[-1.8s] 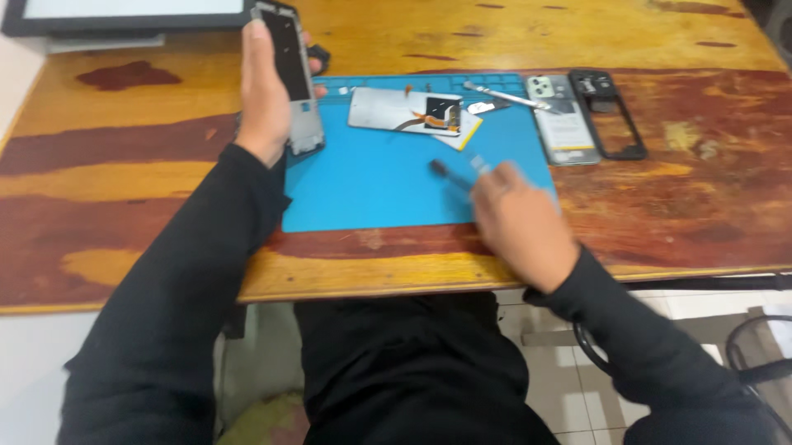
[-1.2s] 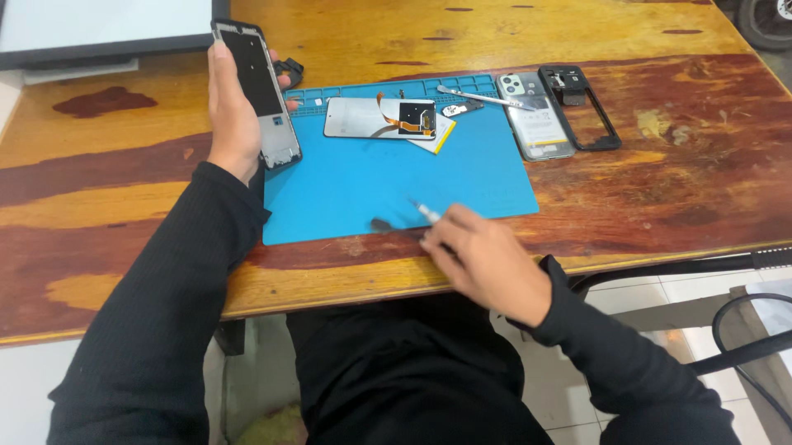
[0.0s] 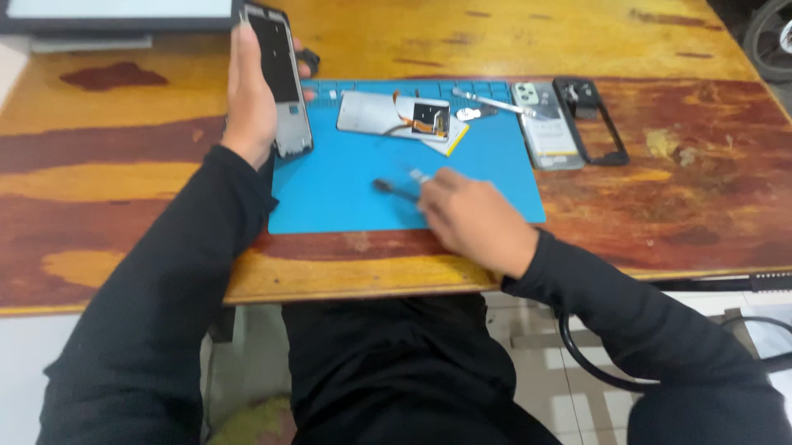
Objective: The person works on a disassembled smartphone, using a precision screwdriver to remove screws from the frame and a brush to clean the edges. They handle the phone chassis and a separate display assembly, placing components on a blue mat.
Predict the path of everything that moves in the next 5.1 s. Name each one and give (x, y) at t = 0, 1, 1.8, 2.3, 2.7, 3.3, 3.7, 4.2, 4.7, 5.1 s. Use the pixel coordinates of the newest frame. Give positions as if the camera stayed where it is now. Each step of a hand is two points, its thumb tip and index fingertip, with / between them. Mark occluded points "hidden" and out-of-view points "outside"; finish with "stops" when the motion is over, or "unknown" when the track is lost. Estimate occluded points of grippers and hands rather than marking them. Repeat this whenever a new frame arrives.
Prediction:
smartphone chassis: (280, 82) (281, 85) (286, 89) (291, 89) (299, 90) (296, 84) (288, 77) (302, 86) (309, 93) (318, 94)
display assembly with orange flex cable: (394, 116) (394, 116) (394, 116) (394, 116) (394, 116) (394, 116) (393, 120) (393, 112) (448, 38) (429, 48)
black cleaning brush: (406, 194) (319, 244) (379, 155) (383, 148) (397, 136) (406, 148) (433, 145) stops
silver precision screwdriver: (420, 177) (343, 207) (388, 125) (378, 155) (392, 158) stops
left hand: (242, 35)/(279, 32) (243, 38)/(281, 36) (215, 26)/(304, 29) (226, 25)/(309, 31) (240, 35)/(317, 32) (237, 26)/(318, 30) (240, 29)/(286, 21) (254, 37)/(302, 26) (303, 51)/(294, 31) (292, 55)/(306, 39)
right hand: (426, 211)/(424, 196) (384, 240)/(386, 232) (391, 164)/(388, 149) (387, 168)/(380, 144) (389, 158)/(402, 123) (398, 163)/(401, 143) (426, 126)/(438, 102) (411, 125)/(430, 105) (445, 90)/(436, 41) (452, 82)/(422, 83)

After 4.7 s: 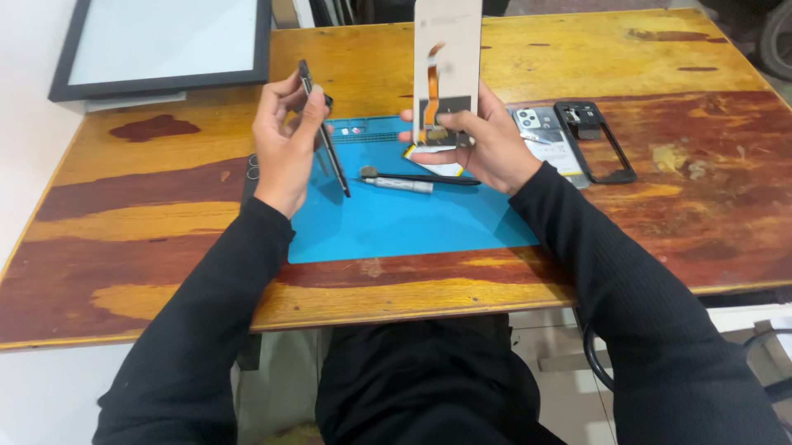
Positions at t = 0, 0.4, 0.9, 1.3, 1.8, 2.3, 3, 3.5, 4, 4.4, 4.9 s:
smartphone chassis: (325, 131) (332, 131) (334, 127) (340, 127) (341, 128) (340, 125) (365, 139) (371, 152) (373, 133) (374, 135) (391, 125)
display assembly with orange flex cable: (447, 72) (430, 83) (405, 103) (396, 109) (389, 116) (392, 124) (386, 128) (383, 131) (377, 130) (378, 131) hidden
left hand: (318, 96)/(311, 79) (307, 101)/(320, 85) (309, 96)/(319, 80) (304, 96)/(321, 78) (307, 104)/(322, 80) (295, 96)/(314, 80) (348, 131)/(342, 93) (361, 140)/(351, 95) (347, 122)/(330, 82) (353, 121)/(330, 77) (354, 110)/(363, 104)
right hand: (448, 118)/(437, 75) (453, 111)/(427, 114) (407, 174)/(418, 95) (398, 182)/(400, 110) (395, 186)/(396, 121) (396, 187)/(397, 128) (387, 189)/(395, 133) (385, 191)/(392, 134) (382, 196)/(379, 129) (379, 188)/(377, 120) (411, 136)/(393, 127)

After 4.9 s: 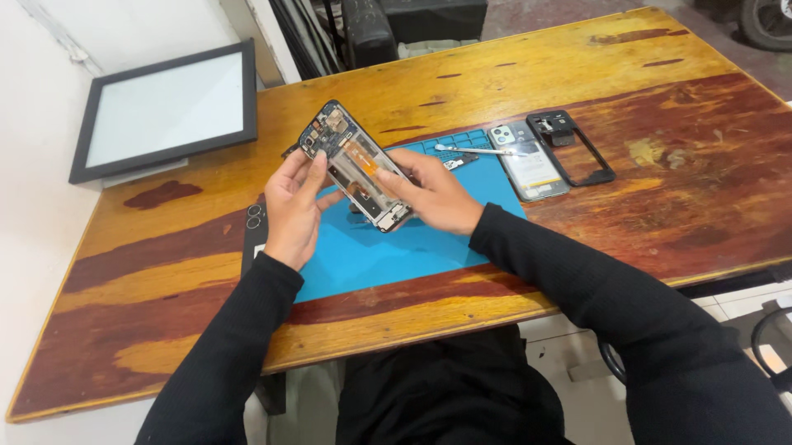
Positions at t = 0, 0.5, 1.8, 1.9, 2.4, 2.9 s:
smartphone chassis: (359, 166) (356, 177) (337, 177) (339, 178) (327, 178) (341, 189)
left hand: (321, 157)/(330, 149) (307, 154)/(320, 149) (341, 184)/(322, 139) (341, 184)/(321, 139) (332, 188)/(329, 147) (338, 199)/(335, 145)
right hand: (379, 174)/(363, 167) (385, 169)/(373, 183) (358, 220)/(359, 174) (359, 222)/(360, 172) (367, 231)/(356, 187) (361, 247)/(338, 196)

